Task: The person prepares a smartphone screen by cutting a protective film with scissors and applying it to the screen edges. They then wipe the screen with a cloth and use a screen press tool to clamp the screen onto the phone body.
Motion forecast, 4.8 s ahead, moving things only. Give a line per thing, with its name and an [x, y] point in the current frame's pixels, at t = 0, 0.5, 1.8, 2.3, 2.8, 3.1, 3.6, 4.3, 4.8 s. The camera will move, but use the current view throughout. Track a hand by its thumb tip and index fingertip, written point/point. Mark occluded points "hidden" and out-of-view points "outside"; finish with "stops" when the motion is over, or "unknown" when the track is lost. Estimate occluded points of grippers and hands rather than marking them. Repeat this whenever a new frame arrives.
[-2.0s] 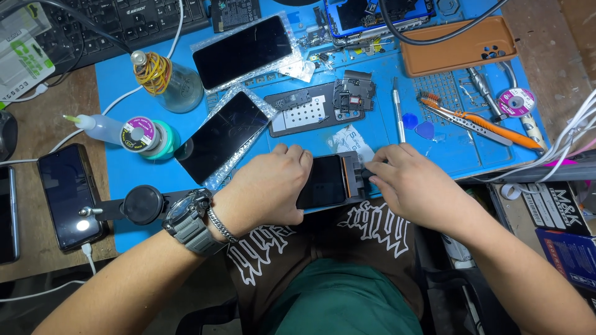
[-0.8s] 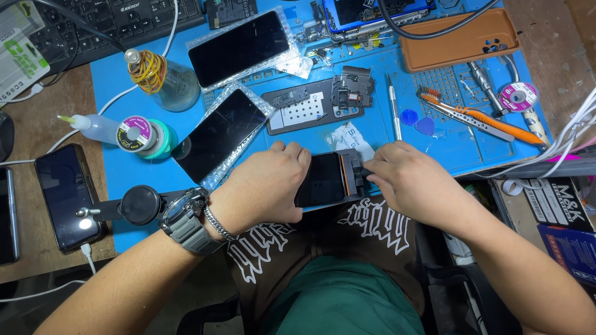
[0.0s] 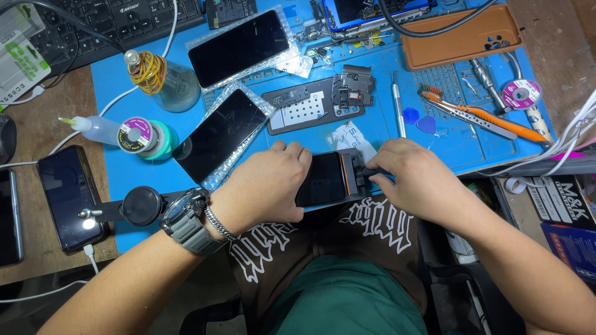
left hand: [299, 215]/[300, 158] [300, 210]/[301, 173] [295, 214]/[298, 161] stops

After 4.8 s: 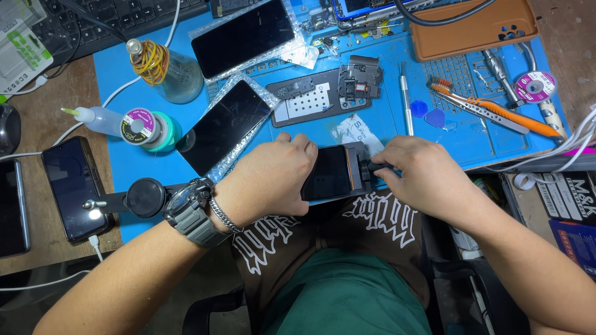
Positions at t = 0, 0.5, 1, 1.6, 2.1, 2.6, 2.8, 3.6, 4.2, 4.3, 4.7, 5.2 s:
left hand: [304, 209]/[304, 153] [303, 209]/[304, 153] [305, 207]/[305, 168] [306, 212]/[309, 160] [301, 205]/[304, 166] [301, 209]/[302, 161] [300, 208]/[302, 160] [301, 210]/[302, 158] [301, 208]/[303, 158] [301, 208]/[302, 158] [302, 208]/[303, 158] [308, 210]/[312, 157]
right hand: [380, 171]/[376, 160] [376, 171]/[372, 163] [381, 173]/[372, 160] [382, 171]/[373, 161] [381, 170]/[372, 161] [379, 173]/[376, 168] [377, 173]/[375, 167] [376, 175]/[373, 164] [377, 175]/[374, 165] [377, 174]/[373, 163] [378, 173]/[375, 166] [379, 183]/[367, 149]

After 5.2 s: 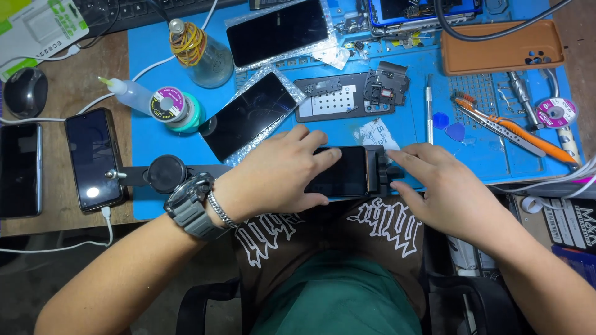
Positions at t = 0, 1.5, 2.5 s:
left hand: [324, 205]/[334, 153] [338, 204]/[342, 145] [99, 198]/[107, 163]
right hand: [396, 187]/[388, 152] [396, 180]/[391, 164] [376, 209]/[372, 148]

